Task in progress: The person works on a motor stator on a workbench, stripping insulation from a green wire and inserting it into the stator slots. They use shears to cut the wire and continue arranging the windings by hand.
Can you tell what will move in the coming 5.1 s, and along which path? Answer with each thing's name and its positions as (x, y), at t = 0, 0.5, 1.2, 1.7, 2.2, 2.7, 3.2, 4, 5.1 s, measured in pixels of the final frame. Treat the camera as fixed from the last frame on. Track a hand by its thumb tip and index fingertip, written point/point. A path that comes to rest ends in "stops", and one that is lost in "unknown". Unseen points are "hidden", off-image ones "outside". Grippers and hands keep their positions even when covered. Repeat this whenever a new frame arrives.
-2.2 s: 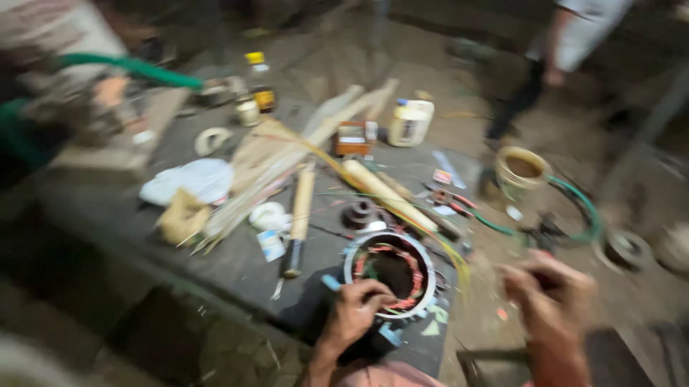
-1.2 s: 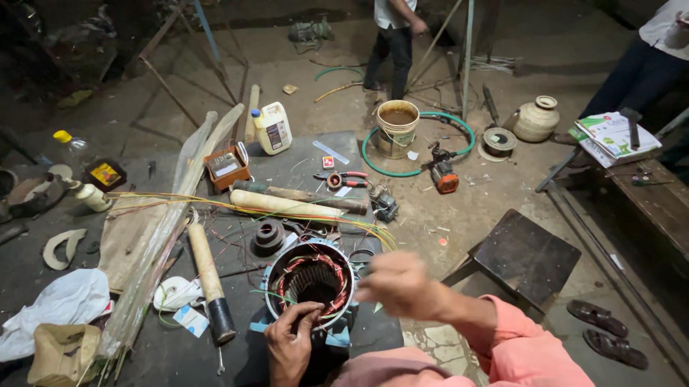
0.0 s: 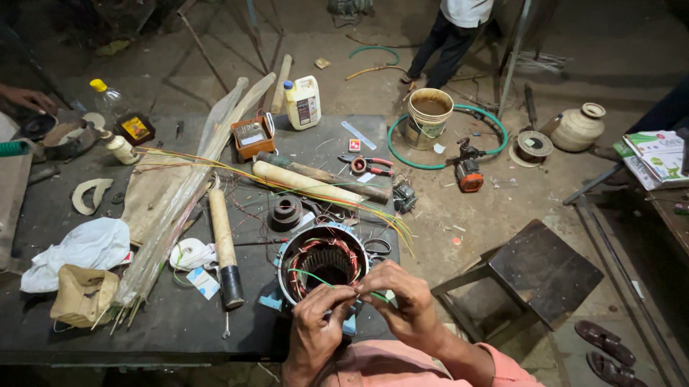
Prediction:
short green insulation sleeve: (381, 298) (403, 316) (418, 318) (416, 329) (377, 364) (310, 383) (281, 373) (263, 362) (224, 383)
green-sleeved copper lead wire: (315, 277) (314, 278) (316, 278) (319, 275) (311, 280) (278, 282) (273, 279) (268, 262) (252, 262)
left hand: (352, 300)/(353, 292) (353, 299)/(352, 291) (352, 303)/(350, 296) (353, 305)/(353, 297) (331, 313)/(333, 306) (304, 317)/(305, 311) (301, 317)/(302, 311) (290, 308)/(294, 298) (262, 315)/(259, 305)
right hand: (366, 298)/(364, 289) (373, 302)/(378, 296) (376, 304)/(383, 298) (376, 305)/(381, 302) (350, 328)/(357, 327) (302, 342)/(309, 344) (284, 336)/(289, 340) (279, 325)/(281, 330) (246, 337)/(250, 346)

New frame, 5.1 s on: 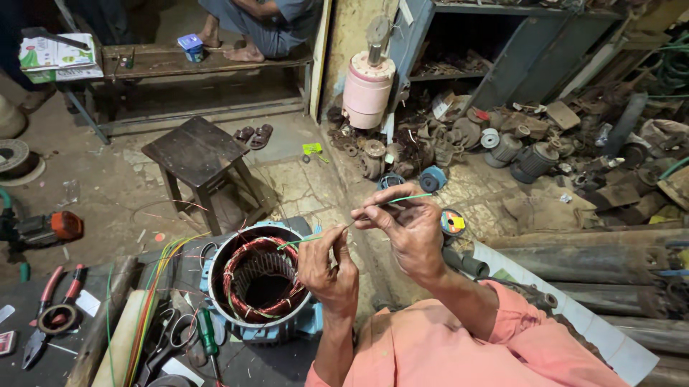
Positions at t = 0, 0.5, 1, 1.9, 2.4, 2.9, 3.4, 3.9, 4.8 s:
left hand: (343, 231)/(340, 227) (343, 236)/(342, 230) (343, 236)/(341, 230) (341, 236)/(341, 227) (343, 237)/(342, 230) (344, 235)/(341, 228) (344, 235)/(341, 228) (355, 234)/(350, 231) (361, 232)/(357, 229)
right hand: (371, 209)/(376, 201) (379, 216)/(384, 207) (374, 213)/(377, 205) (372, 214)/(376, 205) (372, 215)/(378, 205) (374, 213)/(379, 203) (372, 214)/(377, 205) (367, 225)/(374, 212) (377, 218)/(379, 207)

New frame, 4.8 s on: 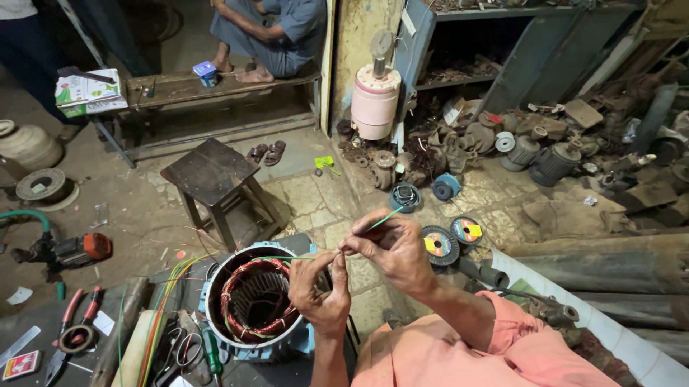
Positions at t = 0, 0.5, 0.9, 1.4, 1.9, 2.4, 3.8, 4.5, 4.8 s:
short green insulation sleeve: (383, 219) (379, 226) (380, 226) (376, 205) (336, 170) (286, 152) (307, 161) (289, 166) (292, 165)
green-sleeved copper lead wire: (291, 258) (285, 259) (289, 258) (293, 244) (271, 227) (272, 222) (268, 215) (254, 225) (256, 232)
left hand: (340, 255)/(335, 253) (339, 257)/(333, 254) (340, 258)/(333, 255) (336, 238)/(331, 236) (315, 213)/(312, 211) (290, 208)/(285, 206) (306, 193)/(303, 195) (291, 195)/(285, 195) (292, 201)/(285, 199)
right hand: (354, 241)/(357, 230) (349, 250)/(351, 239) (351, 248)/(354, 238) (348, 229)/(351, 218) (323, 200)/(321, 189) (292, 174)/(287, 165) (307, 191)/(304, 181) (290, 198)/(285, 191) (293, 197)/(287, 192)

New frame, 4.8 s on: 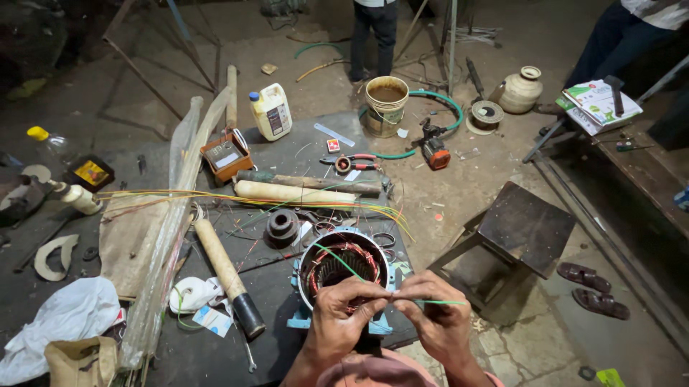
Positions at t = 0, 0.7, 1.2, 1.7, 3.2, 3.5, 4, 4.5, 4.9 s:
short green insulation sleeve: (439, 302) (444, 282) (440, 283) (443, 277) stops
green-sleeved copper lead wire: (342, 261) (349, 284) (352, 282) (351, 281) (355, 281) (355, 280) (357, 280) stops
left hand: (385, 301)/(386, 292) (389, 295)/(391, 283) (390, 294)/(392, 282) (389, 293)/(390, 281) (390, 296)/(392, 281) stops
right hand: (393, 303)/(398, 295) (413, 285)/(413, 282) (409, 284)/(408, 284) (416, 278)/(414, 281) (414, 280)/(411, 283) (416, 280)/(414, 282) (415, 284)/(412, 283) (418, 286)/(412, 284) (416, 281)/(411, 280)

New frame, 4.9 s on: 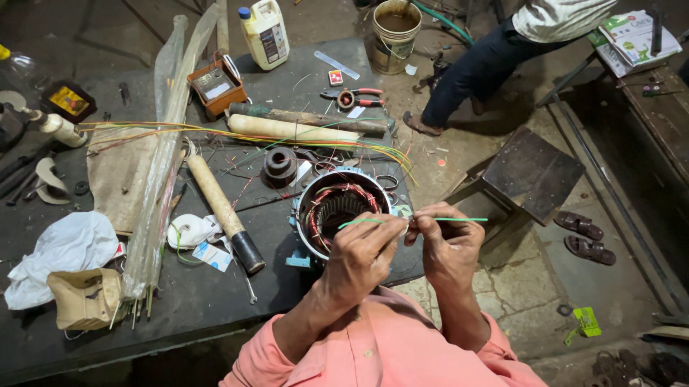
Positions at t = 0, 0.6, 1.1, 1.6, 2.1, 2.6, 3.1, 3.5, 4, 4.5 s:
short green insulation sleeve: (455, 219) (453, 209) (454, 210) (456, 211) (460, 213) (460, 214) (462, 215) (459, 216) (463, 212) (455, 205)
green-sleeved copper lead wire: (364, 220) (386, 198) (388, 196) (388, 197) (388, 196) stops
left hand: (397, 235)/(402, 220) (411, 225)/(416, 215) stops
right hand: (423, 219)/(417, 218) (436, 211)/(426, 212) (437, 211)/(426, 211) (435, 211)/(426, 212) (436, 213)/(430, 211) (438, 214)/(430, 214) (437, 214)/(431, 213) (430, 211)/(426, 210) (439, 211)/(431, 210) (438, 208)/(426, 210)

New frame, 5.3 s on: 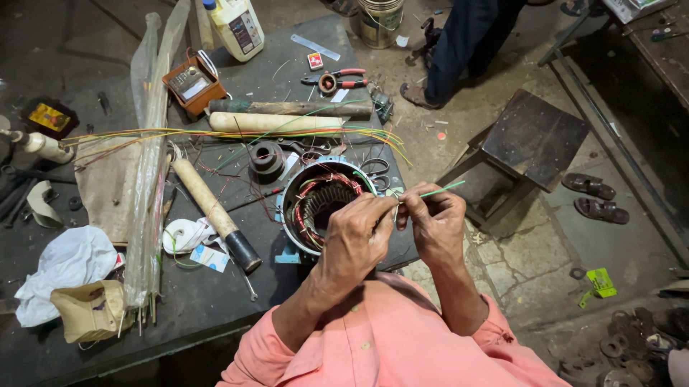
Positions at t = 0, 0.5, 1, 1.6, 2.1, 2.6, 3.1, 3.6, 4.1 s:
short green insulation sleeve: (439, 190) (431, 193) (427, 188) (414, 195) (395, 194) (394, 188) (391, 188) (388, 188) hidden
green-sleeved copper lead wire: (364, 183) (347, 179) (339, 178) (334, 185) (326, 182) stops
left hand: (391, 211)/(395, 201) (383, 211)/(379, 204) (373, 214)/(372, 209) (362, 222)/(365, 218) (359, 218)/(362, 216) (358, 218)/(361, 215) (357, 218)/(360, 212) (354, 222)/(355, 215) (355, 224)/(358, 218)
right hand: (409, 198)/(404, 201) (395, 197)/(397, 203) (396, 201)/(393, 198) (390, 206)/(382, 201) (381, 207)/(374, 199) (379, 198)/(375, 193) (372, 197)/(375, 194) (372, 189)/(381, 190) (368, 197)/(376, 195)

